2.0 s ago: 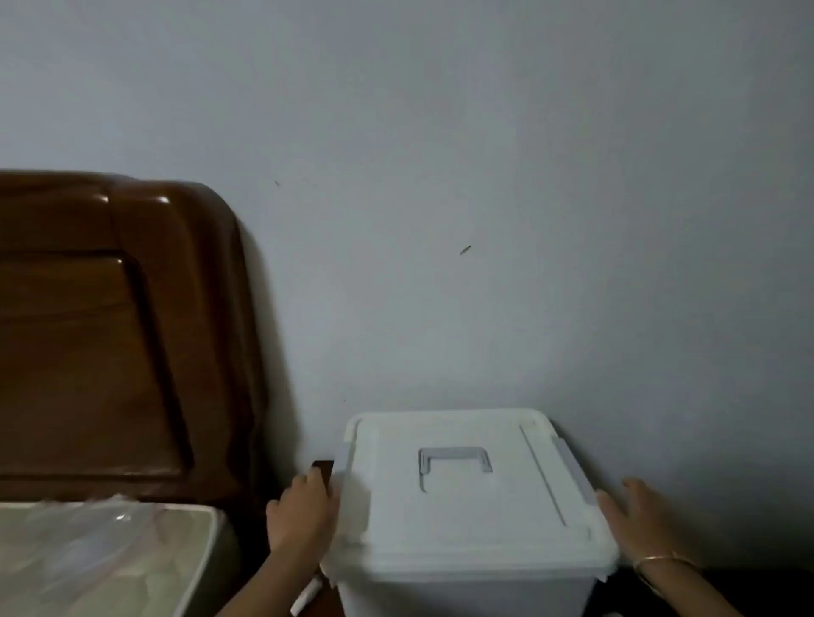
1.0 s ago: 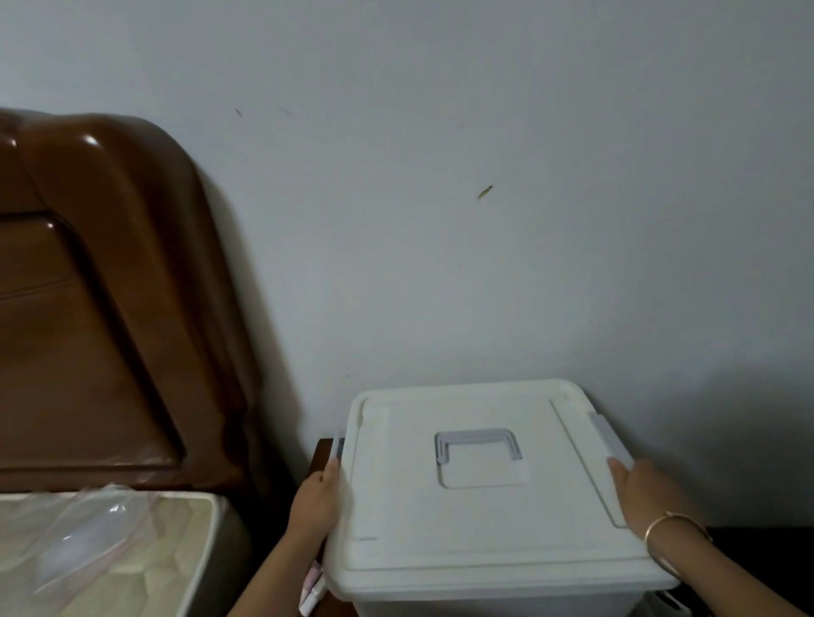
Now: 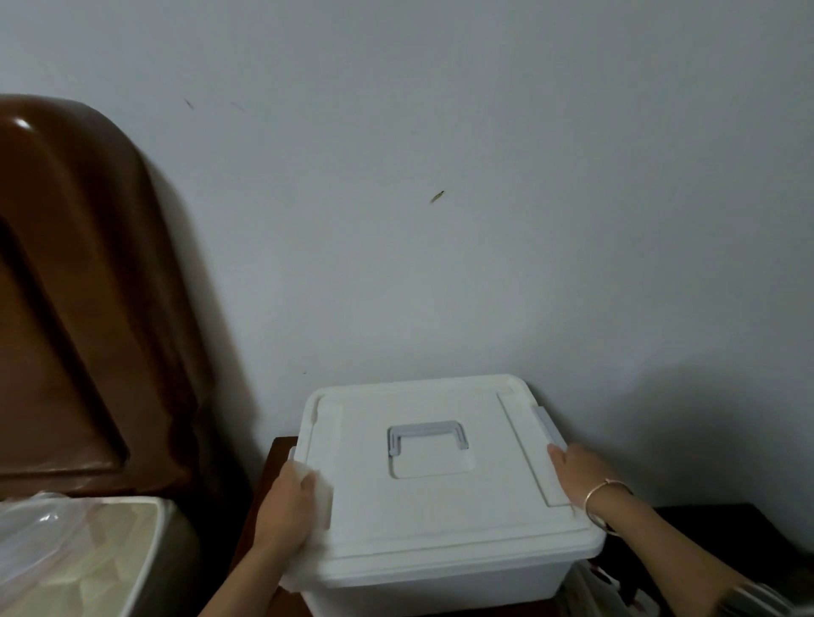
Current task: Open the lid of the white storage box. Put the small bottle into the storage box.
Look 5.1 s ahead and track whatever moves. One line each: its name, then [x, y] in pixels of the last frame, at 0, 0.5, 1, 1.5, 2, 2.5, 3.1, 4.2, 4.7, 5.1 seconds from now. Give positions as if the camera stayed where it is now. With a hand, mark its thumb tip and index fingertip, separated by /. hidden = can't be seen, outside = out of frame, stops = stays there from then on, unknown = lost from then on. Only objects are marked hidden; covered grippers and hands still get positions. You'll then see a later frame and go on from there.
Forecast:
white box lid with gray handle: [435, 469] [435, 469] [436, 476] [460, 530] [463, 497] [452, 303] [440, 351] [435, 388] stops
white plastic storage box: [440, 583] [440, 583] [440, 583] outside [466, 528] stops
left hand: [309, 471]/[302, 467] [309, 473]/[300, 459] [307, 481]/[302, 465] [305, 530]/[296, 504] [301, 496]/[317, 492] [320, 305]/[335, 305] [332, 328]/[346, 322] [320, 380]/[308, 367] [178, 555]/[195, 519] outside
right hand: [555, 441]/[566, 461] [563, 460]/[559, 493] [563, 483]/[559, 460] [611, 549]/[602, 513] [621, 517]/[604, 486] [580, 338]/[580, 308] [531, 365]/[529, 358] [531, 384]/[532, 363] [373, 483]/[354, 457] outside

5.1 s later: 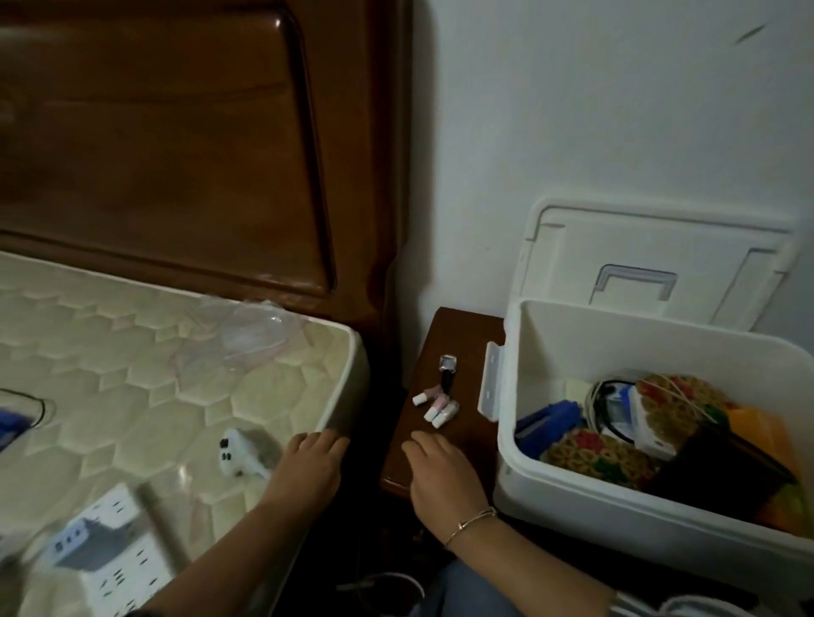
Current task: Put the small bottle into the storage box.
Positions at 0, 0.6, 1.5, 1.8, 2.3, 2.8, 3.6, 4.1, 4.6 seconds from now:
mauve nail polish bottle with white cap: [427, 394] [427, 393] [383, 415] [407, 428] [481, 429] [553, 377] [525, 371] [512, 368] [512, 368]
pale nail polish bottle with white cap: [445, 413] [437, 423] [415, 451] [466, 462] [607, 428] [677, 364] [677, 366] [581, 341] [529, 368]
left hand: [332, 478]/[344, 461] [421, 400]/[421, 383] [371, 402]/[368, 408] [405, 401]/[417, 405] [491, 405]/[494, 414] [567, 374]/[563, 366] [532, 358]/[530, 352] [546, 333]/[565, 336] [518, 333]/[539, 339]
right hand: [417, 472]/[400, 443] [438, 436]/[443, 397] [411, 453]/[409, 448] [474, 455]/[441, 447] [607, 421]/[590, 414] [669, 361]/[680, 359] [670, 359]/[677, 357] [573, 341]/[580, 333] [534, 359]/[532, 367]

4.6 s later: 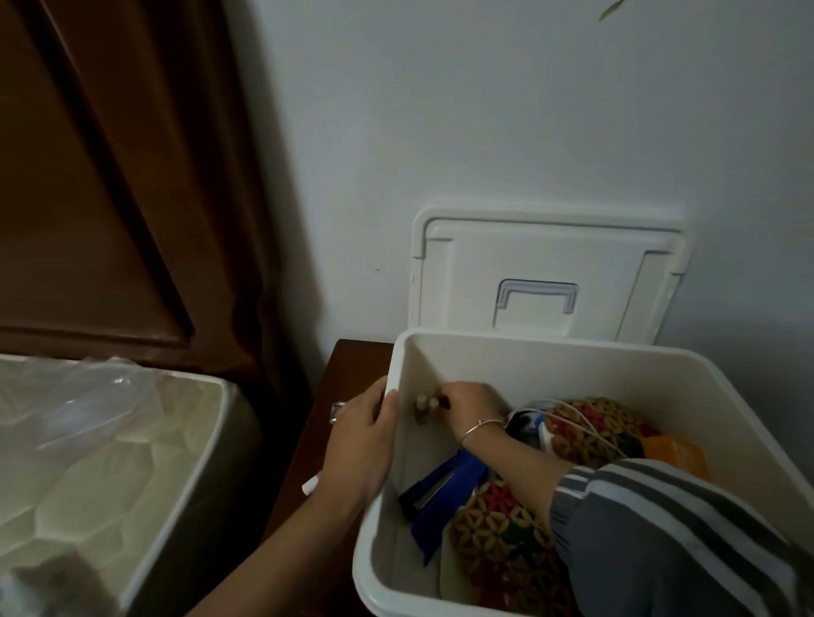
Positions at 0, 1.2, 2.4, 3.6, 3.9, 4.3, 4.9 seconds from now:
pink nail polish bottle with white cap: [312, 483] [312, 483] [338, 502] outside outside [583, 406] [570, 401]
clear nail polish bottle with black cap: [337, 413] [337, 413] [338, 421] [189, 510] [263, 515] [426, 454] [427, 430]
left hand: [395, 385]/[420, 390] [398, 382]/[410, 374] [304, 441]/[334, 400] [189, 470]/[216, 493] [244, 473]/[304, 504] [449, 456]/[454, 451] [436, 435]/[428, 409]
right hand: [440, 397]/[439, 406] [452, 399]/[452, 399] [317, 566]/[321, 538] outside/[224, 606] outside/[347, 544] [573, 398]/[576, 380] [557, 394]/[566, 381]

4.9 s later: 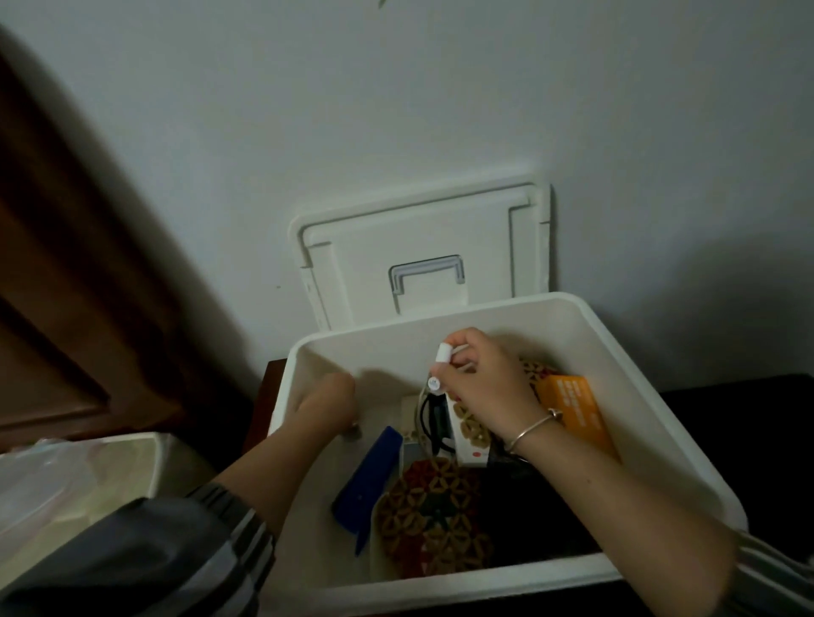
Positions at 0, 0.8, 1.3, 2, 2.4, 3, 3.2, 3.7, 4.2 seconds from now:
pink nail polish bottle with white cap: [439, 369] [439, 373] [413, 384] [357, 413] [358, 410] [355, 413] [351, 421] stops
clear nail polish bottle with black cap: [351, 427] [328, 435] [310, 441] stops
left hand: [356, 431]/[348, 408] [340, 415]/[343, 413] [297, 378]/[300, 377] [287, 377]/[304, 388] [288, 376]/[306, 384] [291, 377]/[307, 381] [293, 380]/[305, 389] [301, 438]/[296, 426] [281, 463]/[284, 458]
right hand: [431, 365]/[439, 351] [433, 367]/[439, 351] [406, 387]/[411, 371] [356, 409]/[355, 402] [363, 423]/[367, 414] [358, 422]/[368, 410] [381, 409]/[383, 386] [616, 399]/[624, 372] [655, 430]/[642, 383]

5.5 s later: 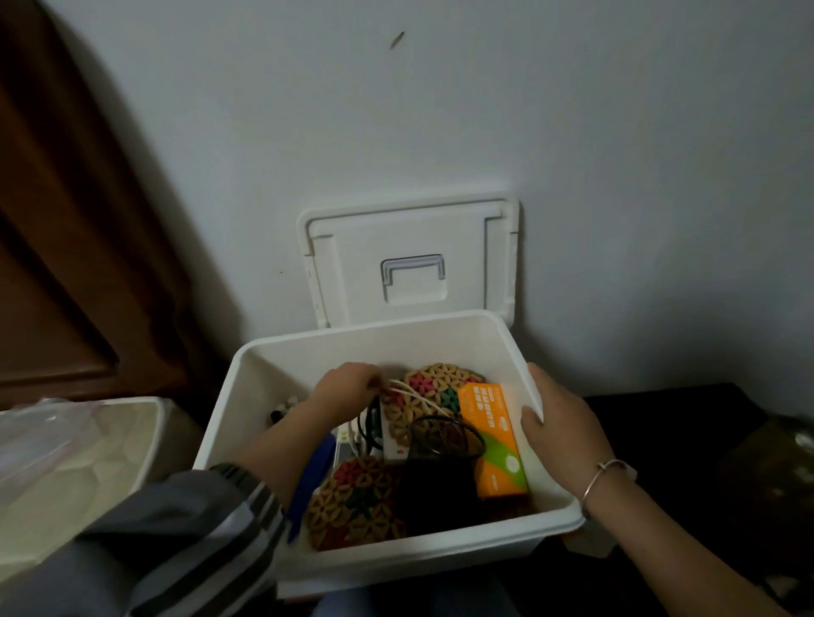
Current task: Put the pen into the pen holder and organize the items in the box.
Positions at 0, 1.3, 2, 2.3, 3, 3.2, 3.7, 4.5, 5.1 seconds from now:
black mesh pen holder: [441, 468] [378, 477] [372, 486] [431, 429] [391, 347] [401, 343] [428, 323] [426, 331] [426, 334]
blue stapler: [312, 477] [312, 477] [312, 477] [312, 477] [319, 460] [316, 462] [297, 448] [436, 497] [418, 493]
white cable: [394, 394] [316, 441] [302, 423] [334, 443] [373, 466] stops
left hand: [376, 386]/[382, 386] [299, 431]/[295, 445] [306, 419]/[305, 434] [314, 452]/[315, 452] [302, 457]/[309, 463] [314, 466]/[319, 475] [296, 414]/[300, 416] [424, 498]/[440, 474] [335, 440]/[327, 443]
right hand: [527, 399]/[520, 357] [375, 505]/[383, 426] [364, 491]/[365, 470] [422, 423]/[429, 414] [398, 331]/[400, 321] [412, 325]/[411, 321] [436, 306]/[439, 306] [434, 312]/[436, 314] [434, 316]/[439, 321]

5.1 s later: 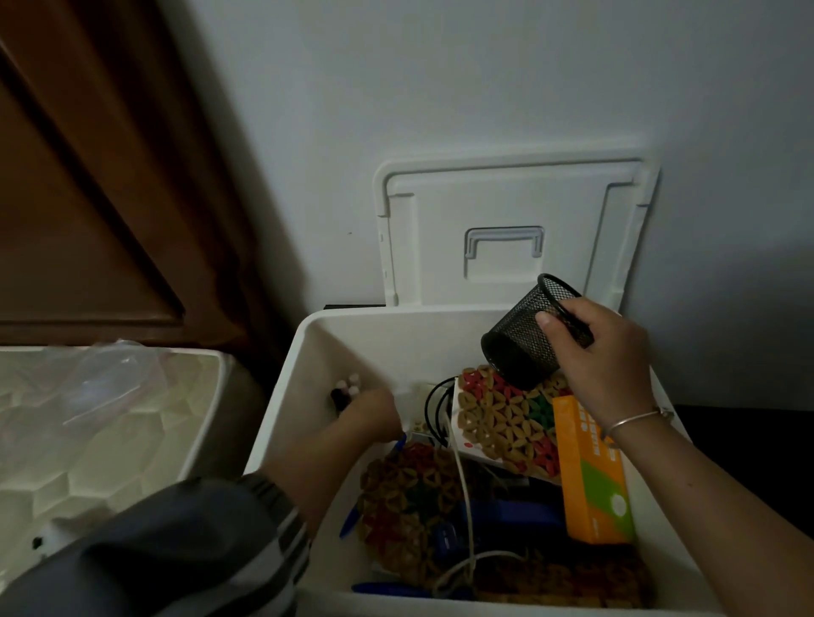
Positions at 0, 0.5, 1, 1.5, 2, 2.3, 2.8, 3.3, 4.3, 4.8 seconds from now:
black mesh pen holder: [532, 332] [531, 330] [473, 376] [475, 384] [350, 354] [301, 346] [299, 346] [291, 345] [301, 353] [368, 417]
blue ballpoint pen: [369, 494] [371, 487] [373, 256] [481, 334] [359, 312] [307, 301] [325, 322] [314, 314] [318, 324] [393, 390]
blue ballpoint pen: [397, 590] [397, 590] [397, 590] [397, 590] [397, 590] [397, 590] [397, 590] [423, 542] [494, 408] [681, 284]
left hand: [398, 429]/[388, 430] [386, 439]/[381, 444] [363, 216]/[353, 210] [447, 304]/[419, 254] [380, 380]/[336, 285] [336, 374]/[275, 285] [339, 377]/[263, 293] [328, 367]/[251, 296] [343, 370]/[258, 297] [411, 445]/[351, 353]
right hand: [544, 310]/[548, 316] [541, 310]/[545, 318] [474, 383]/[471, 371] [478, 377]/[471, 356] [417, 341]/[415, 305] [398, 502]/[397, 493] [391, 541]/[376, 540] [351, 570]/[357, 562] [511, 320]/[498, 301] [579, 291]/[558, 302]

